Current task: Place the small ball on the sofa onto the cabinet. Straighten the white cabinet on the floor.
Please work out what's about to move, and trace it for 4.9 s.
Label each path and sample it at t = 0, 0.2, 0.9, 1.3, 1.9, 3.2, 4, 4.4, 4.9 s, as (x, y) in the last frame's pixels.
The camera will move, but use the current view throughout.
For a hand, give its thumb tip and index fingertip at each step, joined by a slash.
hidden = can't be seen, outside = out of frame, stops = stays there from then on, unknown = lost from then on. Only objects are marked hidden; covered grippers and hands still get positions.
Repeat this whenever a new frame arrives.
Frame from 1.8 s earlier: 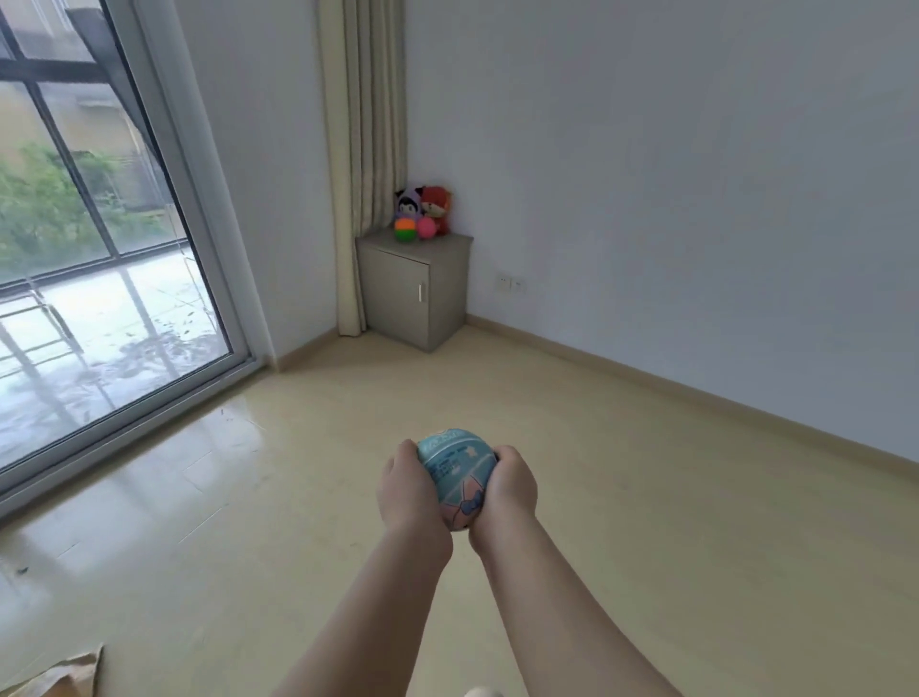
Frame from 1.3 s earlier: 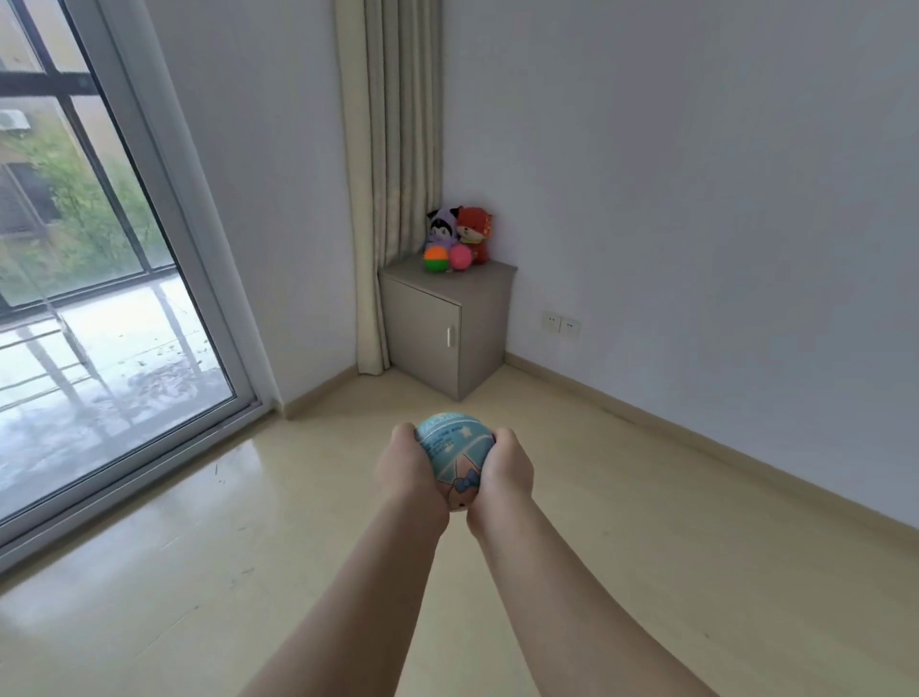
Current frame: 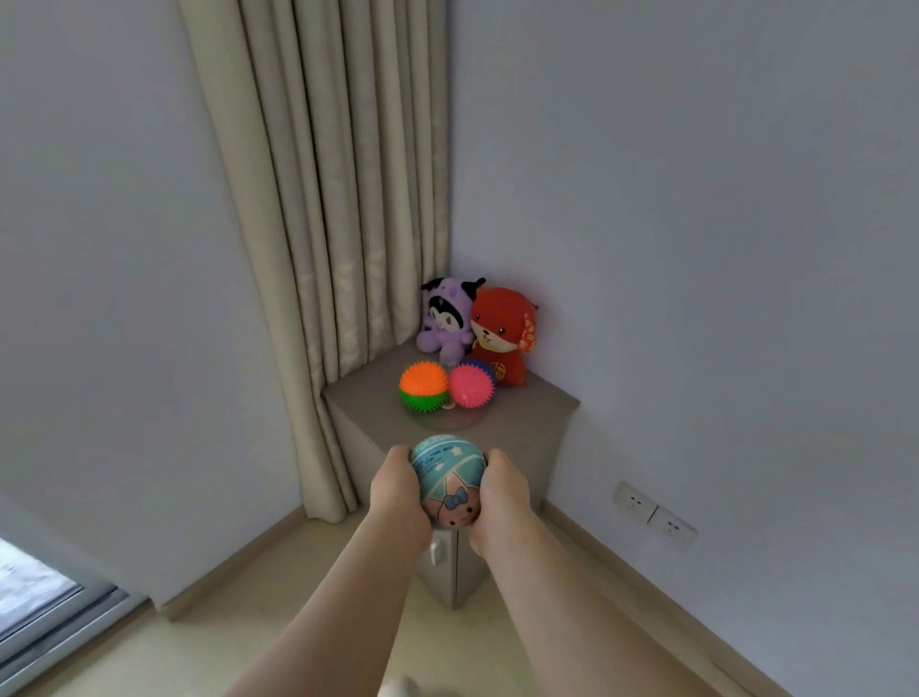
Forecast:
small blue patterned ball: (448, 480) (464, 421) (453, 360) (450, 373) (450, 401) (454, 380) hidden hidden hidden
left hand: (417, 447)/(443, 454) (442, 384)/(460, 398) (473, 364)/(448, 353) (466, 386)/(435, 372) (448, 418)/(429, 406) (393, 383)/(394, 385) outside unknown
right hand: (479, 459)/(455, 463) (487, 404)/(467, 404) (475, 362)/(473, 377) (484, 385)/(482, 397) (479, 393)/(479, 401) (430, 365)/(430, 363) outside unknown

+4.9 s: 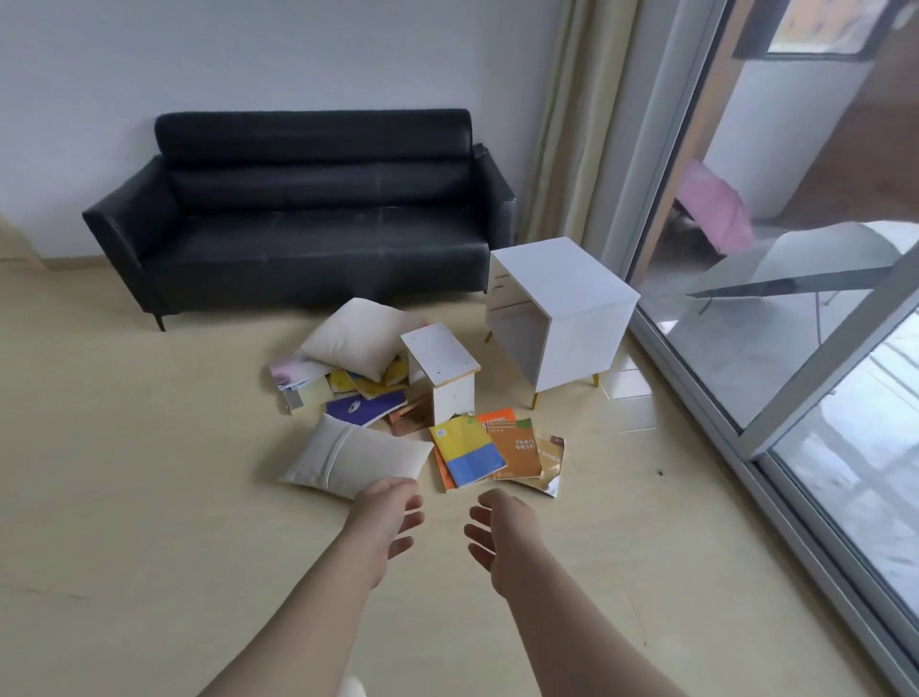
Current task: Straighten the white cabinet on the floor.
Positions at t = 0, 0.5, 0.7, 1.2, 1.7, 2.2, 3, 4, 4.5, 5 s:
white open-front cabinet: (559, 313) (559, 313) (559, 313) (559, 313) (559, 313) (559, 313) (546, 321) (583, 294) (586, 295) (599, 295)
left hand: (414, 483)/(421, 484) (416, 312)/(421, 314) (461, 280)/(466, 280) (495, 241)/(500, 239) (520, 231)/(524, 228) (555, 235)/(558, 233) (534, 255)/(534, 261) (558, 233)/(557, 244) (558, 237)/(556, 243) (570, 239)/(570, 241)
right hand: (483, 501)/(471, 501) (454, 343)/(450, 345) (495, 304)/(490, 303) (526, 264)/(522, 265) (548, 253)/(544, 256) (581, 250)/(577, 253) (552, 262)/(556, 264) (572, 245)/(580, 238) (577, 257)/(580, 241) (593, 258)/(593, 241)

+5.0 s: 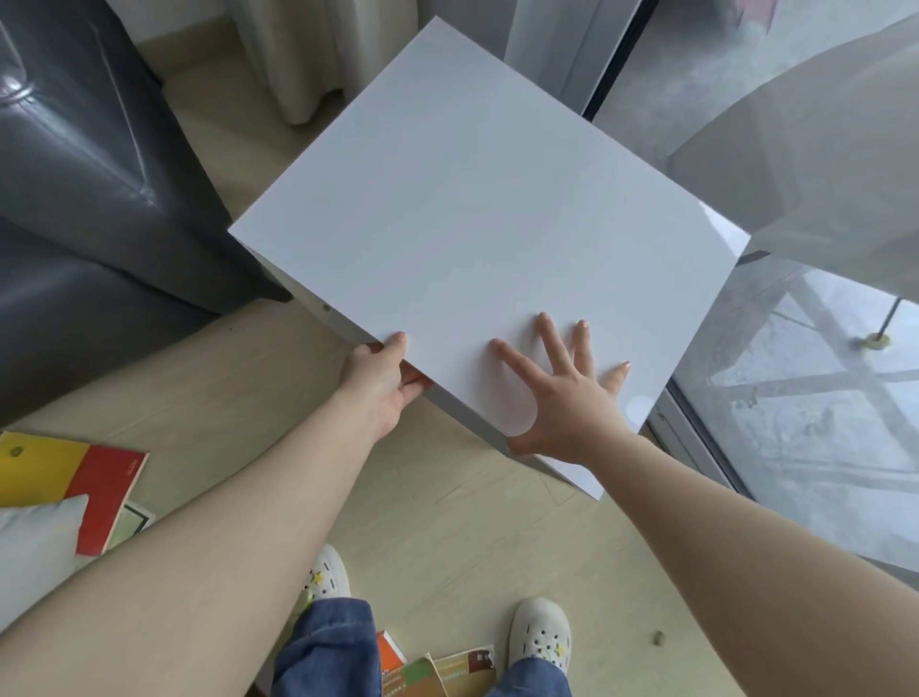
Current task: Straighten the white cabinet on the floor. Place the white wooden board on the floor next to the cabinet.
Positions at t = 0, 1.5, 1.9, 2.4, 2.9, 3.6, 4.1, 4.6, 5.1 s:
white open-front cabinet: (495, 259) (476, 256) (443, 307) stops
small white wooden board stool: outside outside outside outside outside (239, 504) (185, 567) (163, 589) (162, 600)
left hand: (407, 336)/(409, 333) (429, 582)/(437, 588) (322, 696)/outside outside outside (172, 583)/(189, 588) (126, 639)/(120, 651) outside/(132, 691) outside
right hand: (514, 440)/(493, 336) (533, 504)/(527, 483) (413, 614)/(438, 555) outside outside (280, 502)/(282, 516) (237, 567)/(234, 572) (226, 629)/(247, 592) outside

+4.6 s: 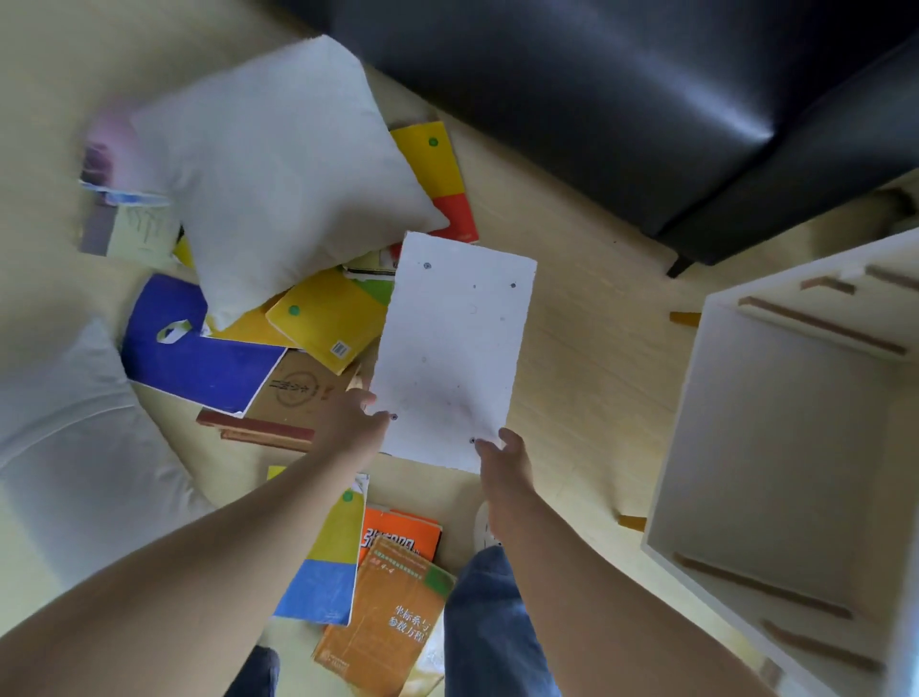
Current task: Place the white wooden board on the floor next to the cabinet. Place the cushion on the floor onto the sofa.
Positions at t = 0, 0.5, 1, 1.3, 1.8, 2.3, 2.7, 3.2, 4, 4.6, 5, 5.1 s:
square cream cushion: (280, 172) (280, 172) (280, 172) (280, 172) (280, 172) (280, 172) (280, 172) (280, 172) (280, 172) (287, 188) (218, 160) (181, 144)
left hand: (379, 411)/(371, 390) (188, 506)/(232, 457) unknown
right hand: (482, 448)/(497, 434) (306, 546)/(286, 585) unknown

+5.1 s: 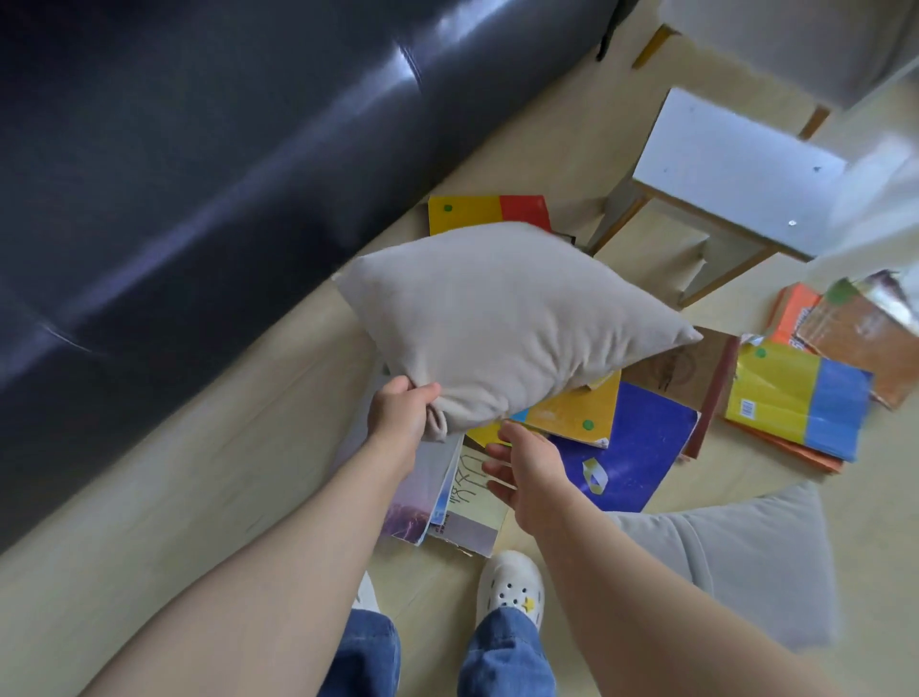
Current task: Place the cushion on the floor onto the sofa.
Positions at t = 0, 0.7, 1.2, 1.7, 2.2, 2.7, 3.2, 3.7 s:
square cream cushion: (495, 319) (260, 515) hidden hidden hidden outside outside outside
right hand: (500, 424)/(492, 432) (227, 657)/(228, 284) unknown

